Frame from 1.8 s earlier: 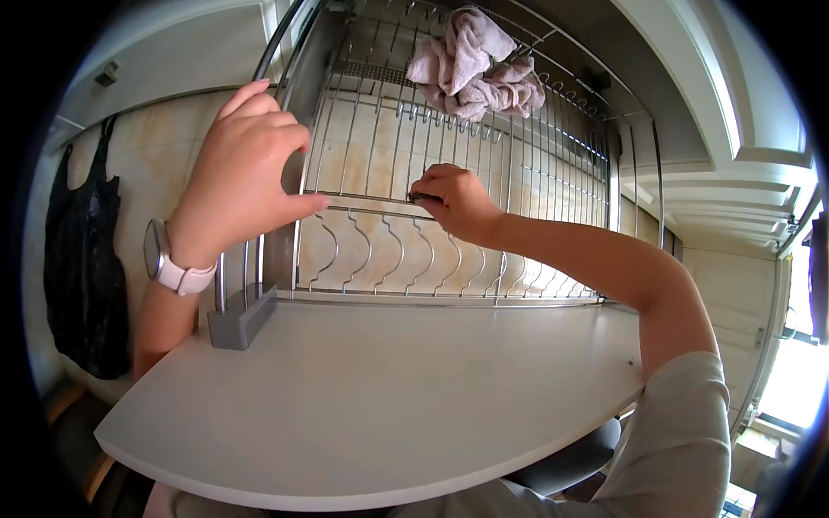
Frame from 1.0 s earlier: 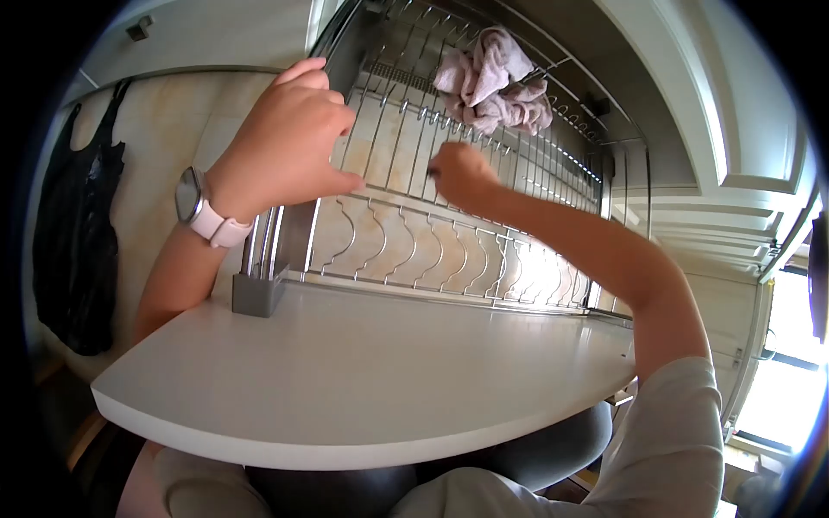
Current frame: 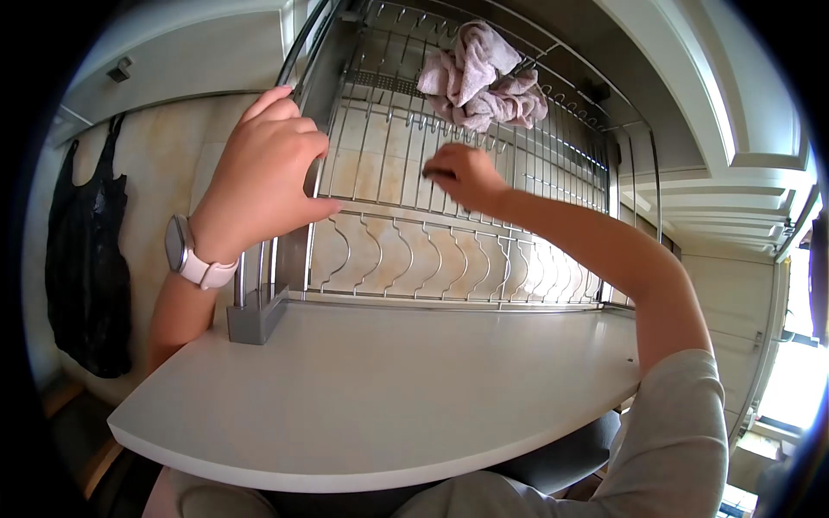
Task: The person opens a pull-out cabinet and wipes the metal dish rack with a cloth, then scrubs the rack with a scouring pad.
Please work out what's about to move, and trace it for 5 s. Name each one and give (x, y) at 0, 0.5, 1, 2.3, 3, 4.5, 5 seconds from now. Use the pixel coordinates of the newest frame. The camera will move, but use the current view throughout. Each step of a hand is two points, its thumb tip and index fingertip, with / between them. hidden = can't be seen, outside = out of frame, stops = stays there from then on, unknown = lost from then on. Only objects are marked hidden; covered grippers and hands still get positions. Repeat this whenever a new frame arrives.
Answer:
pink cloth: (481, 82) (481, 82) (481, 82) (438, 145) (445, 78) (449, 85) (449, 85)
steel wool scouring pad: (439, 174) (443, 164) (526, 186) (526, 186) (526, 186) (449, 183) (446, 174)
left hand: (330, 195)/(310, 164) (330, 191)/(310, 163) (329, 189)/(309, 164) (326, 195)/(320, 157) (332, 197)/(318, 163) (328, 184)/(316, 157) (332, 177)/(312, 163)
right hand: (433, 178)/(429, 172) (435, 173)/(428, 165) (501, 168)/(501, 144) (422, 221)/(396, 205) (494, 100)/(488, 69) (433, 168)/(430, 169) (433, 175)/(429, 172)

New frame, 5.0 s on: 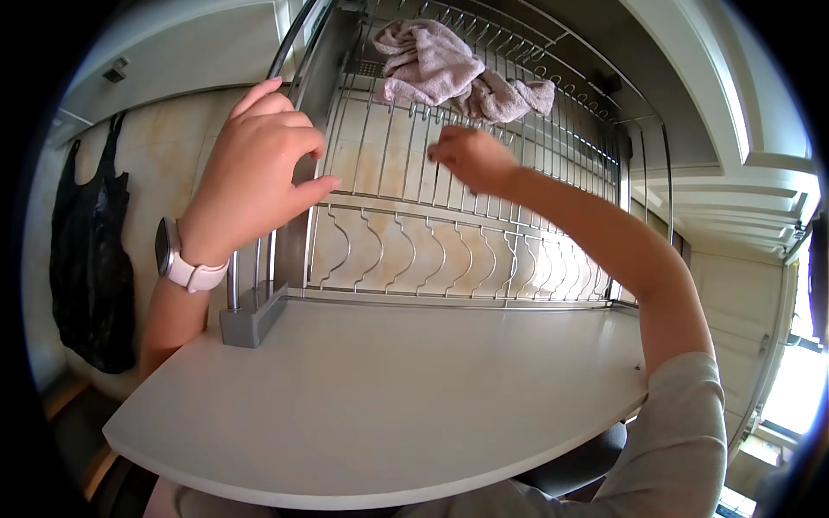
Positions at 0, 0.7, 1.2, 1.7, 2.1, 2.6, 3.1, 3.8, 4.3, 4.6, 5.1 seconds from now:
steel wool scouring pad: (449, 167) (449, 185) (450, 162) (447, 195) (447, 170) (449, 188) (449, 207) (456, 172) stops
left hand: (327, 173)/(305, 159) (322, 171)/(300, 170) (323, 176)/(299, 174) (326, 181)/(297, 171) (328, 182)/(301, 168) (320, 187)/(301, 168) (320, 190)/(301, 167) (322, 193)/(297, 170) (314, 198)/(291, 173) (319, 194)/(291, 173) (310, 199)/(292, 168)

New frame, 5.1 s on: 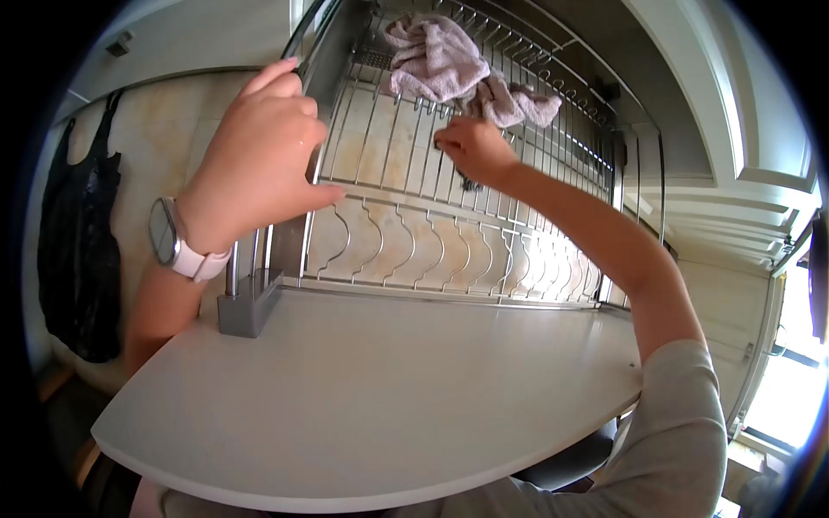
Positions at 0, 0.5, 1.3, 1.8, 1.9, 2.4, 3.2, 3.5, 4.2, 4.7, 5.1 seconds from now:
pink cloth: (461, 70) (461, 70) (461, 70) (450, 93) (446, 82) (447, 73) (449, 72) (448, 74) (424, 61) (375, 52) (454, 78)
steel wool scouring pad: (460, 170) (460, 167) (545, 161) stops
left hand: (318, 183)/(302, 150) (333, 182)/(302, 154) (332, 177)/(314, 144) (325, 180)/(315, 145) (327, 180)/(315, 144) (329, 178)/(322, 140) (338, 171)/(331, 136) (339, 166)/(335, 130) (334, 177)/(335, 129) (333, 172)/(335, 130) (336, 171)/(326, 132)
right hand: (443, 158)/(436, 154) (440, 156)/(437, 156) (525, 128)/(536, 96) (444, 172)/(430, 161) (452, 145)/(435, 135) (444, 132)/(422, 121) (496, 117)/(502, 87) (538, 110)/(525, 98) (444, 92)/(452, 89) (344, 106)/(330, 89) (556, 140)/(567, 109)

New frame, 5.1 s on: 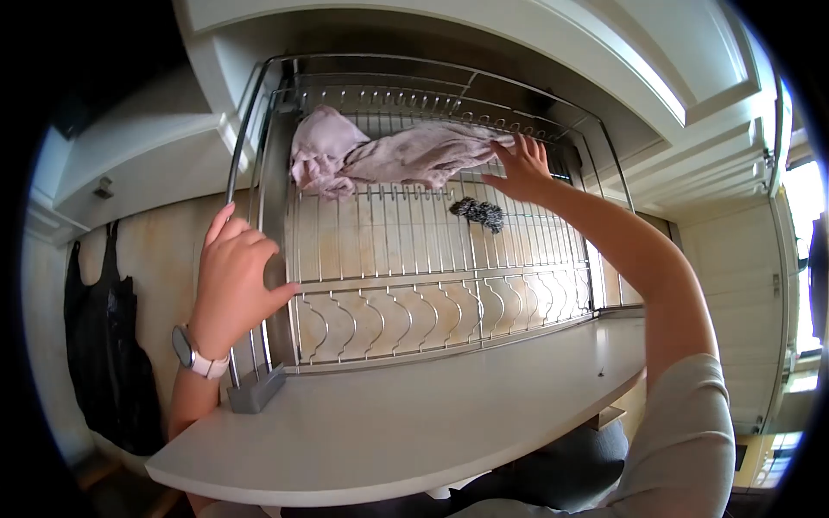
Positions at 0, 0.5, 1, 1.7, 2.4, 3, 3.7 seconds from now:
steel wool scouring pad: (478, 214) (443, 216) (398, 232) (380, 243) (380, 234) (385, 257) (383, 235)
left hand: (287, 285)/(271, 260) (288, 279)/(270, 263) (282, 277)/(264, 264) (280, 283)/(264, 265) (293, 255)/(255, 278) (294, 269)/(254, 282) (291, 277)/(253, 287)
right hand: (487, 179)/(489, 145) (441, 223)/(437, 208) (396, 236)/(393, 228) (384, 239)/(382, 238) (384, 229)/(382, 232) (388, 249)/(384, 253) (387, 239)/(383, 239)

